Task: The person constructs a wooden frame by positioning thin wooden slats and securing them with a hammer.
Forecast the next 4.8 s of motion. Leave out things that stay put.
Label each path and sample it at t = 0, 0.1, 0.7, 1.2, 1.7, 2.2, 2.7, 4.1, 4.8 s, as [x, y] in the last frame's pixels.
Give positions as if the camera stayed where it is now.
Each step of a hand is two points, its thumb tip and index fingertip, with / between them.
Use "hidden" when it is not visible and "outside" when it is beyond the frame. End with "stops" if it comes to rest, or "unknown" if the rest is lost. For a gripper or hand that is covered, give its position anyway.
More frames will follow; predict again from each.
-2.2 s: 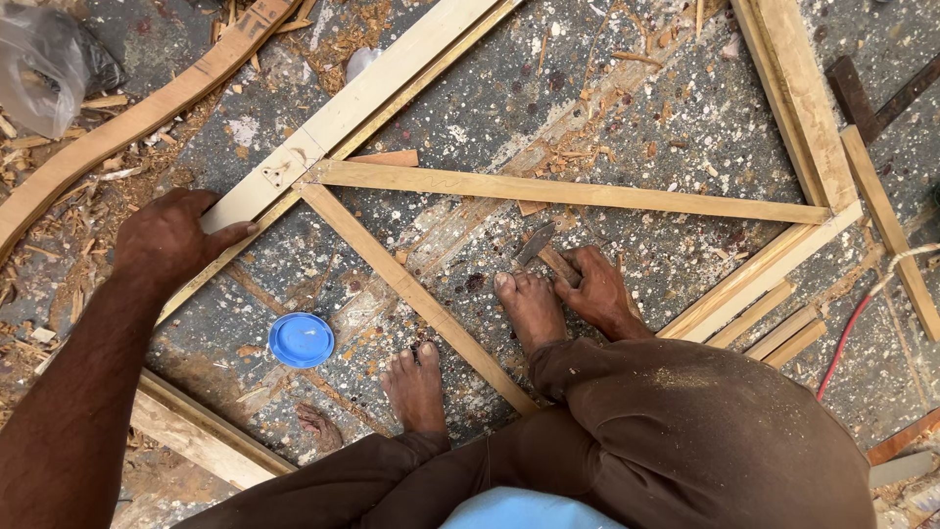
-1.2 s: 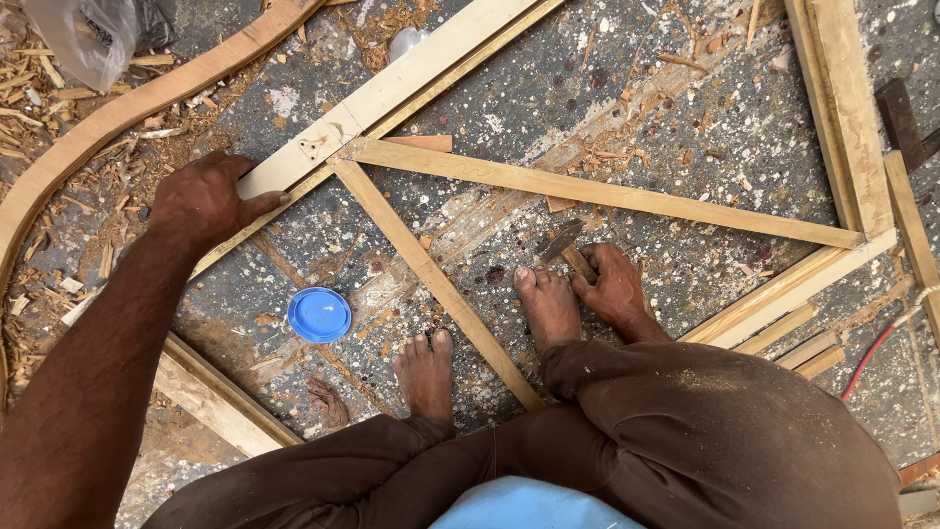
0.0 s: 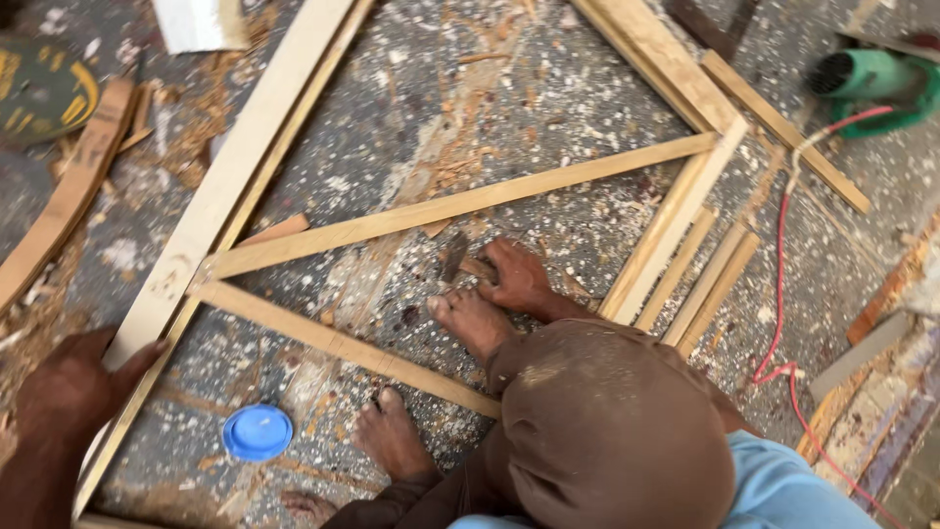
short thin wooden slat: [784, 131] [784, 131] [784, 131] [784, 131] hidden hidden hidden [786, 134] [674, 98]
thin wooden slat: [674, 272] [674, 272] [674, 272] [674, 272] [674, 272] [715, 342] [779, 344] [763, 206] [763, 206]
left hand: [156, 352]/[101, 341] [164, 350]/[129, 355] [161, 352]/[133, 350] [182, 256]/[168, 241] [486, 270]/[482, 243] [576, 283]/[571, 259] [586, 286]/[581, 262] [361, 216]/[349, 199] [482, 218]/[495, 163]
right hand: [483, 287]/[487, 260] [483, 286]/[487, 259] [479, 288]/[484, 266] [484, 290]/[486, 264] [485, 283]/[491, 266] [622, 389]/[637, 382] [642, 401]/[668, 389] [711, 104]/[724, 98] [548, 154]/[551, 130]

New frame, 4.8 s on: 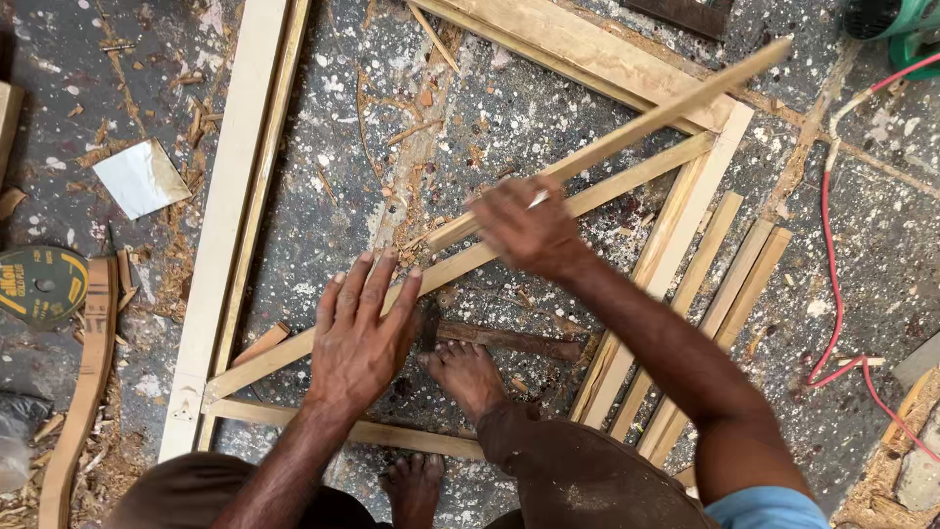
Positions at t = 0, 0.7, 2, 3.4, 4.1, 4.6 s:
short thin wooden slat: [609, 144] [430, 251] [408, 240] [499, 192] [525, 182] [527, 184]
long thin wooden slat: [702, 338] [702, 338] [702, 338] [702, 338] [702, 338] [906, 443]
left hand: [412, 324]/[407, 276] [312, 338]/[305, 298] [345, 297]/[326, 266] [426, 249]/[418, 217] [455, 238]/[423, 201] [454, 231]/[427, 203]
right hand: [481, 229]/[479, 204] [552, 177]/[536, 153] [488, 204]/[466, 178] [631, 386]/[657, 378] [668, 441]/[689, 443] [649, 437]/[667, 431]

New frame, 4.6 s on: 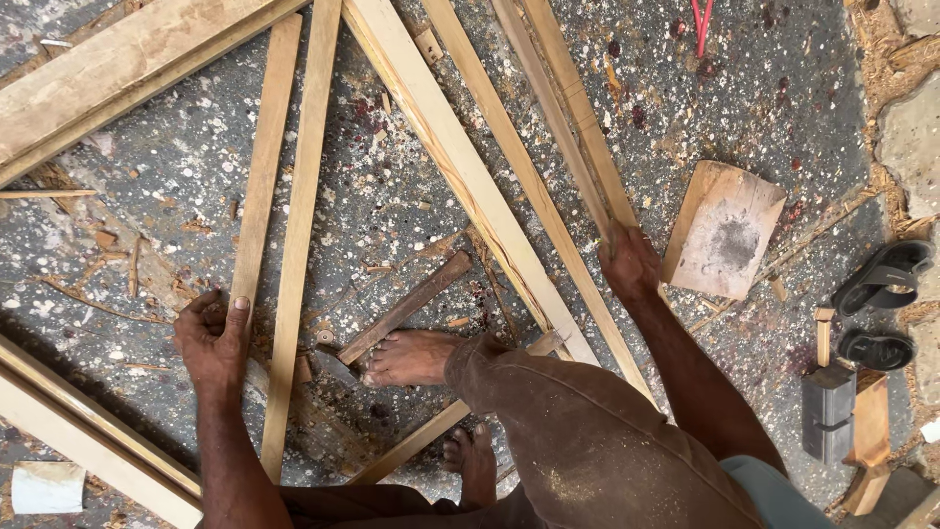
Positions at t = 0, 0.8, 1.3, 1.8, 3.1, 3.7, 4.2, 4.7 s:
short thin wooden slat: [260, 198] [250, 247] stops
long thin wooden slat: [580, 169] [332, 212] [327, 201] [323, 194] [392, 105] [387, 122] [358, 122] [219, 165]
left hand: [246, 301]/[217, 297] [471, 273]/[478, 264] [303, 134]/[318, 140] [393, 233]/[388, 204] [508, 282]/[508, 258] [478, 228]/[463, 202] [490, 265]/[487, 249] [322, 319]/[306, 301]
right hand: [607, 243]/[617, 223] [474, 258]/[464, 226] [522, 319]/[518, 329] [461, 204]/[442, 207] [518, 146]/[521, 150] outside outside [200, 37]/[212, 37]

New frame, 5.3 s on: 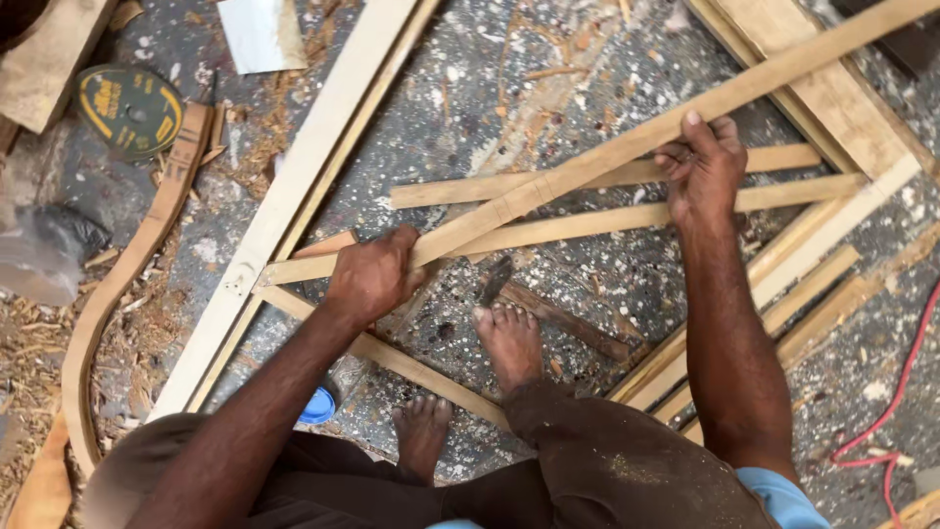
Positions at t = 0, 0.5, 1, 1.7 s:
long thin wooden slat: [646, 137] [572, 162] [558, 171] [568, 174]
left hand: [425, 276]/[399, 253] [480, 232]/[451, 202] [437, 221]/[412, 180] [435, 223]/[416, 192]
right hand: [693, 112]/[697, 108] [658, 125]/[660, 120] [621, 149]/[624, 145] [684, 168]/[692, 122]

